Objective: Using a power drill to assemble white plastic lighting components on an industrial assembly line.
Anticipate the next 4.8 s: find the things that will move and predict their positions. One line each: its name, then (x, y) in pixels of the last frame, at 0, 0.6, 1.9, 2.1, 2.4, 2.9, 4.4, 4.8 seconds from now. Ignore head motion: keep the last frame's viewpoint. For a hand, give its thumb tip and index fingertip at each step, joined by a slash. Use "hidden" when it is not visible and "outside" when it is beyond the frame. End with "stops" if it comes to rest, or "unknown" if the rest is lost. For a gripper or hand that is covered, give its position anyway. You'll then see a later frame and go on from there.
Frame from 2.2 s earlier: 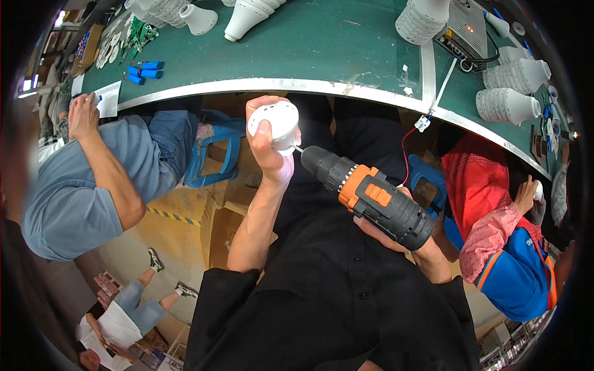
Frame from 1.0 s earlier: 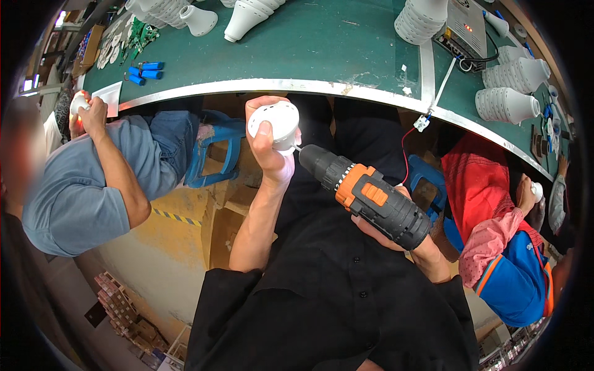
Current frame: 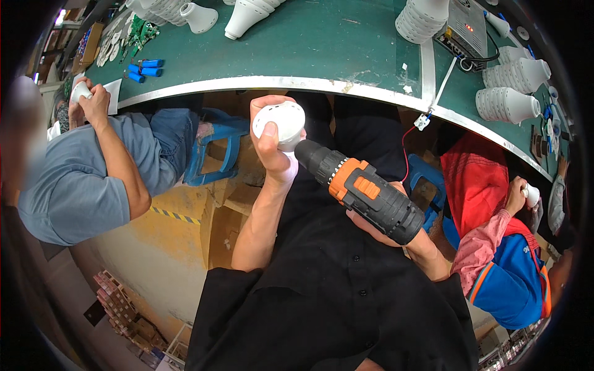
black and orange cordless drill: (362, 189) hidden (362, 191) (359, 190) (363, 194) (383, 192) (365, 189) (368, 193)
white plastic lamp housing: (280, 125) (276, 123) (271, 122) (280, 124) (277, 122) (256, 101) (431, 0) (431, 0)
left hand: (268, 123)/(281, 99) (261, 121)/(278, 100) (255, 119)/(274, 99) (262, 120)/(279, 99) (261, 118)/(278, 98) (215, 94)/(251, 71) outside (269, 19)/outside

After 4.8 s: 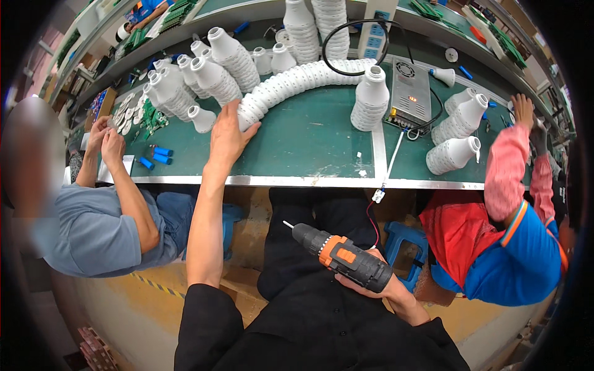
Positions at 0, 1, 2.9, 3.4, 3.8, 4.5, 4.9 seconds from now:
white plastic lamp housing: (243, 123) (226, 159) (268, 210) stops
left hand: (258, 124)/(239, 100) (242, 161)/(216, 140) (243, 199)/(276, 187) (245, 200)/(277, 188) (246, 201)/(278, 189) stops

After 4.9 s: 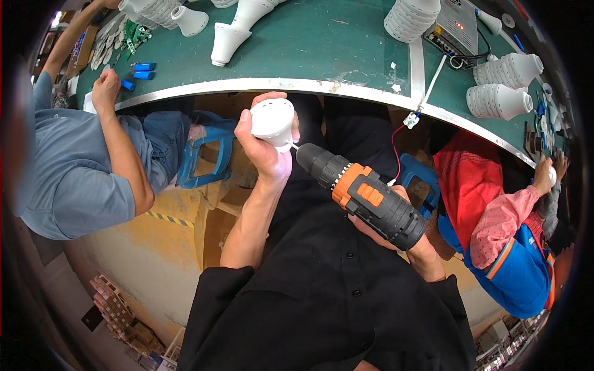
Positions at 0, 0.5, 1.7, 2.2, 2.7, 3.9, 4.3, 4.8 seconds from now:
white plastic lamp housing: (273, 123) (274, 122) (276, 123) (277, 123) (278, 123) (274, 119) (275, 115) (260, 111)
left hand: (244, 112)/(286, 96) (244, 111)/(286, 95) (245, 112)/(287, 96) (247, 113)/(288, 96) (248, 112)/(288, 96) (244, 107)/(285, 93) (243, 102)/(287, 88) (228, 93)/(276, 78)

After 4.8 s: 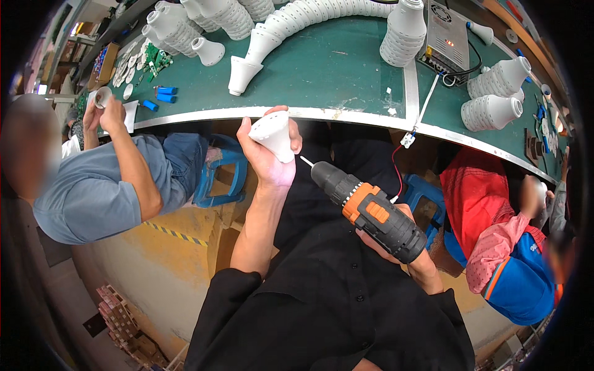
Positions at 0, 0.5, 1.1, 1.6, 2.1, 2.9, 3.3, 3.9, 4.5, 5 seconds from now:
black and orange cordless drill: (370, 210) (380, 199) (382, 202) (411, 193) (419, 196) (392, 229) (387, 216) (383, 212) (379, 207) (379, 204)
white plastic lamp housing: (273, 135) (257, 84) (412, 10) stops
white plastic lamp housing: (242, 74) (242, 74) (242, 74) (242, 65) (270, 141) (298, 152) (304, 137) (304, 137) (301, 124) (300, 121)
left hand: (245, 119)/(287, 107) (269, 79)/(273, 53) (382, 12)/(396, 9) (263, 60)/(229, 32) (291, 143)/(262, 107) (255, 139)/(313, 118) (262, 125)/(314, 106) (270, 128)/(310, 109) (265, 117)/(307, 98) (264, 112)/(305, 94)
right hand: (360, 236)/(362, 221) (372, 224)/(377, 210) (374, 225)/(379, 211) (385, 224)/(386, 204) (391, 222)/(396, 203) (377, 249)/(382, 236) (373, 240)/(378, 228) (372, 233)/(374, 221) (363, 227)/(369, 216) (362, 224)/(365, 211)

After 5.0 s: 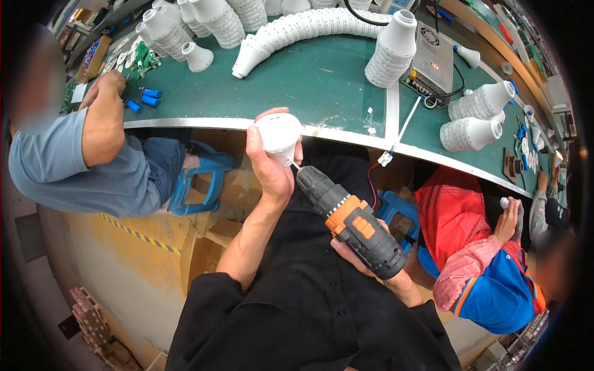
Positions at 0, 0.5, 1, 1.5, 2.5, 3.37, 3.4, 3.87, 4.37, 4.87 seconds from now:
black and orange cordless drill: (353, 222) (350, 224) (347, 225) (346, 225) (343, 224) (339, 222) (339, 222) (339, 221) stops
white plastic lamp housing: (279, 137) (273, 142) (271, 143) (269, 144) (267, 143) (266, 145) (265, 145) (268, 146) stops
left hand: (244, 126)/(286, 110) (243, 132)/(283, 115) (242, 134)/(282, 116) (240, 135)/(279, 117) (238, 135)/(276, 116) (238, 137)/(276, 118) (238, 137)/(276, 118) (238, 138)/(278, 120) stops
right hand: (336, 241)/(339, 228) (334, 251)/(326, 234) (335, 246)/(328, 235) (333, 250)/(328, 236) (334, 245)/(335, 237) (330, 244)/(331, 234) stops

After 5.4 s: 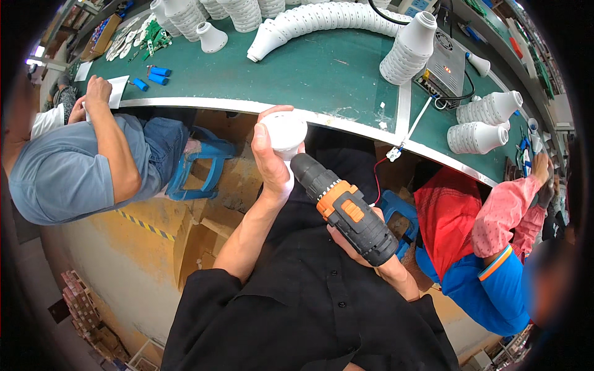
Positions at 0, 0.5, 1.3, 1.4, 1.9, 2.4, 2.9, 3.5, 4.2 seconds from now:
white plastic lamp housing: (284, 134) (280, 130) (274, 127) (273, 127) (276, 128) (280, 131) (281, 128) (265, 117) (271, 53)
left hand: (255, 124)/(290, 109) (249, 120)/(289, 107) (245, 116)/(285, 103) (243, 116)/(283, 103) (245, 118)/(284, 105) (248, 118)/(286, 106) (253, 113)/(292, 104) (234, 101)/(279, 91) (318, 74)/(307, 14)
right hand: (334, 229)/(335, 220) (336, 233)/(339, 222) (336, 237)/(338, 223) (334, 237)/(334, 222) (334, 231)/(338, 221) (332, 230)/(333, 218) (335, 235)/(337, 221) (340, 238)/(345, 226) (343, 238)/(347, 222)

